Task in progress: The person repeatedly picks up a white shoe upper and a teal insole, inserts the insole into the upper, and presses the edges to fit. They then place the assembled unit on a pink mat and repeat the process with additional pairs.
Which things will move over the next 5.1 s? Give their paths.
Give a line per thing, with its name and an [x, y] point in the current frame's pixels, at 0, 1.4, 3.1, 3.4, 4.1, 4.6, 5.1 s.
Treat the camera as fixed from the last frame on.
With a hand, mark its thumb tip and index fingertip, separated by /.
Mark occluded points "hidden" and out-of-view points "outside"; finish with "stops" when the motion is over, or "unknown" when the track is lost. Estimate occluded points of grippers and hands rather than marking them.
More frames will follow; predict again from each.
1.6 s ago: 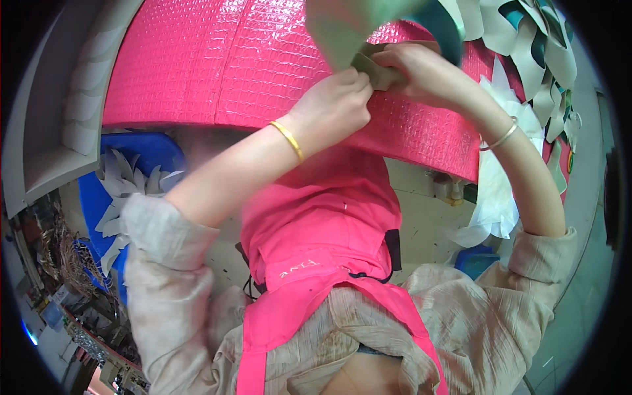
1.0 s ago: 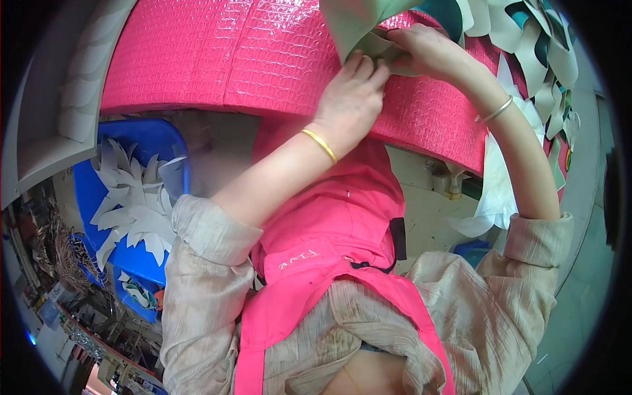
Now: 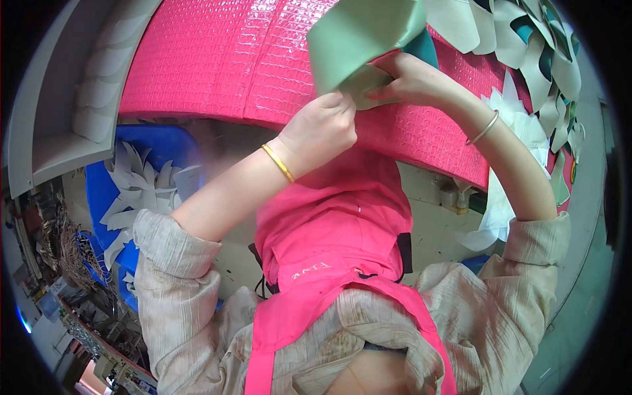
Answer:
mint green shoe upper with teal lining: [365, 44] [361, 53] [360, 52] [364, 54] [371, 57] [385, 46] [373, 69]
left hand: [334, 123]/[334, 119] [353, 130]/[360, 105] [388, 131]/[386, 97] [398, 130]/[391, 93] [417, 122]/[405, 87] [324, 130]/[321, 113] [364, 155]/[370, 135]
right hand: [372, 100]/[364, 79] [369, 85]/[363, 70] [392, 83]/[387, 72] [395, 81]/[391, 69] [395, 67]/[388, 49] [355, 123]/[342, 82] [439, 145]/[428, 121]

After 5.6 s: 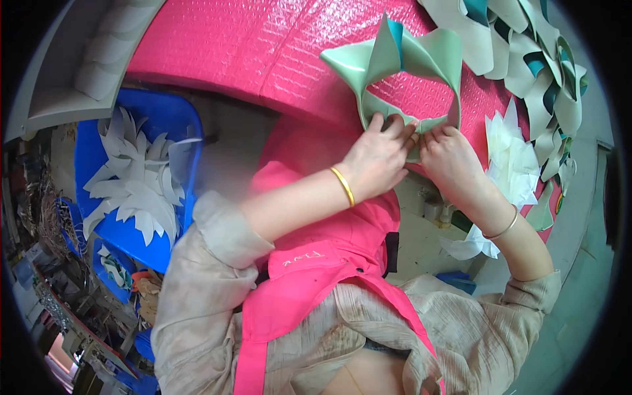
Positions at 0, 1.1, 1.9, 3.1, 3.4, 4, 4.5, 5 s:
mint green shoe upper with teal lining: [400, 79] [413, 108] [387, 120] [393, 124] [385, 126] [390, 122] [392, 123] [401, 113]
left hand: [404, 166]/[413, 137] [419, 36]/[398, 29] [338, 111]/[331, 104] [357, 145]/[363, 116] [364, 130]/[366, 107] [369, 114]/[373, 91] [379, 106]/[384, 81] [377, 203]/[377, 192]
right hand: [439, 167]/[433, 151] [425, 116]/[426, 104] [426, 111]/[419, 98] [373, 89]/[363, 72] [367, 82]/[364, 68] [385, 79]/[379, 63] [394, 77]/[389, 61] [408, 98]/[402, 69]

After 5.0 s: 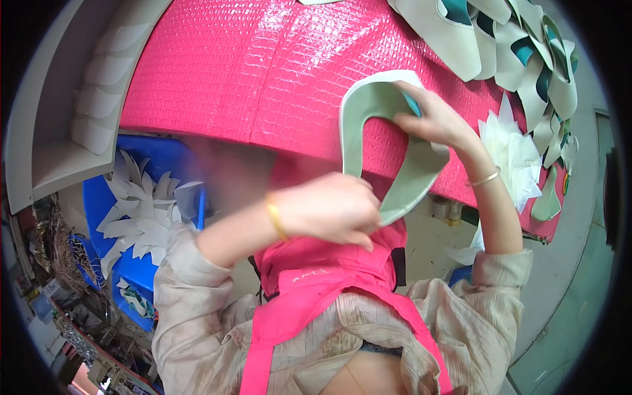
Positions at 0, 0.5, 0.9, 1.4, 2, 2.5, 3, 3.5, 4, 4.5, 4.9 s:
mint green shoe upper with teal lining: [390, 138] [408, 158] [410, 163] [406, 164] [408, 159] [410, 159] [414, 151] [417, 156] [408, 145] [406, 151] [411, 151]
left hand: [376, 231]/[374, 219] [378, 191]/[385, 167] [386, 186]/[391, 161] [383, 175]/[389, 149] [396, 158]/[402, 136] [406, 154]/[407, 139] [409, 145]/[410, 134] [448, 127]/[455, 117] [407, 152]/[411, 133] [397, 151]/[404, 131] [408, 149]/[411, 131]
right hand: [396, 120]/[387, 88] [411, 143]/[396, 123] [402, 141]/[392, 123] [389, 130]/[385, 112] [408, 121]/[406, 109] [414, 113]/[415, 102] [438, 131]/[441, 117] [446, 155]/[440, 143] [425, 130]/[426, 117] [419, 113]/[436, 115] [423, 123]/[433, 108]

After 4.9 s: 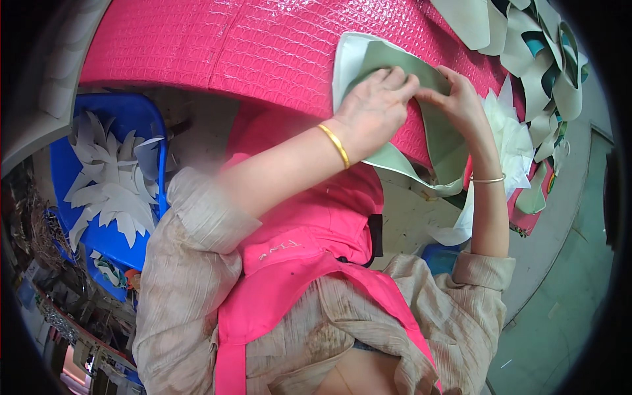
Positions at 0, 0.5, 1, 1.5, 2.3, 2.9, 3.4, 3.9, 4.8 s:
mint green shoe upper with teal lining: [400, 114] [398, 109] [400, 111] [391, 115] [389, 102] [418, 134] [365, 42] [360, 45] [455, 97]
left hand: [397, 111]/[403, 91] [402, 112]/[415, 93] [408, 132]/[429, 117] [400, 116]/[414, 107] [375, 67]/[391, 39] [353, 80]/[363, 38] outside/[339, 5] outside [424, 127]/[404, 121]
right hand: [418, 86]/[430, 72] [425, 99]/[432, 80] [447, 126]/[454, 97] [425, 160]/[412, 123] [377, 108]/[394, 54] [442, 192]/[445, 155] [365, 80]/[378, 86] [355, 125]/[365, 139] [498, 67]/[483, 61]

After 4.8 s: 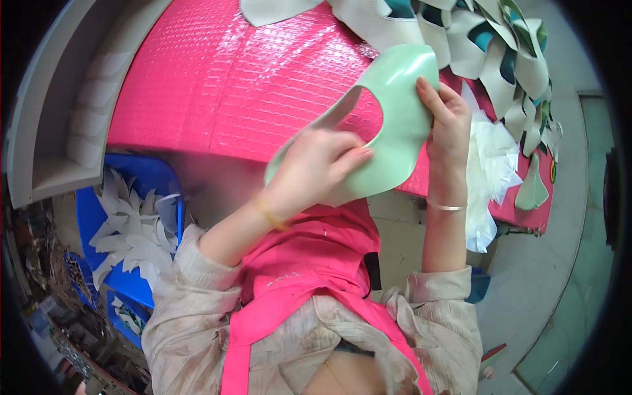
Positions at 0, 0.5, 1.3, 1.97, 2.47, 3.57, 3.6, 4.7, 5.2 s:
mint green shoe upper with teal lining: [380, 123] [502, 140] [536, 192] hidden hidden [533, 198] stops
white shoe upper with green heel: hidden hidden hidden outside outside [277, 112] [282, 111] [307, 93] [307, 93]
white shoe upper with teal lining: hidden hidden hidden outside [528, 1] hidden hidden hidden hidden
left hand: [366, 156]/[354, 156] [431, 209]/[444, 186] [399, 139]/[404, 128] outside outside [280, 28]/[284, 20] [292, 25]/[297, 16] [464, 172]/[477, 157] [465, 171]/[476, 157]
right hand: [419, 81]/[408, 82] [460, 216]/[468, 182] [527, 197]/[534, 200] outside unknown

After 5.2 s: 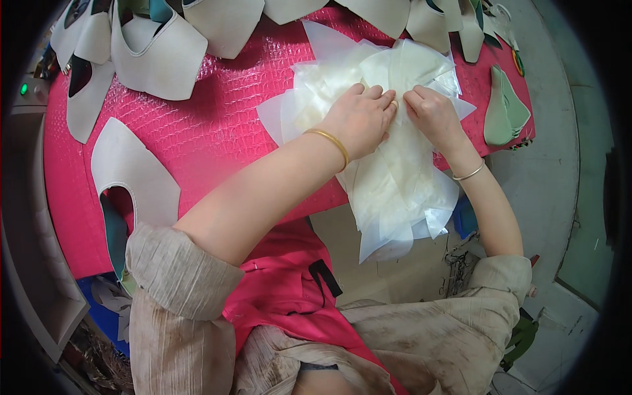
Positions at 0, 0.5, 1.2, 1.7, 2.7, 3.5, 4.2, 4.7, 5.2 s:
white shoe upper with green heel: [133, 188] [133, 188] [133, 188] [133, 188] [143, 245] [145, 244] [101, 236] [79, 206] [71, 216]
translucent white toe film: [410, 71] [409, 71] [582, 114] [176, 198] [106, 224] [108, 218] [65, 217] [52, 197] [46, 207]
white crescent toe stiffener: hidden hidden hidden hidden [39, 225] [39, 225] [39, 225] [42, 215] [35, 237]
left hand: [379, 133]/[389, 106] [382, 128]/[390, 107] [410, 109]/[402, 96] [172, 160]/[201, 159] [116, 222]/[126, 228] [138, 215]/[121, 189] [60, 238]/[55, 228] [46, 211]/[46, 212] [36, 217]/[35, 219]
right hand: [413, 102]/[416, 104] [412, 98]/[415, 87] [570, 118]/[567, 110] [256, 135]/[262, 104] [132, 189]/[143, 194] [157, 199]/[158, 175] [100, 199]/[86, 202] [82, 179]/[74, 180] [74, 194]/[66, 195]

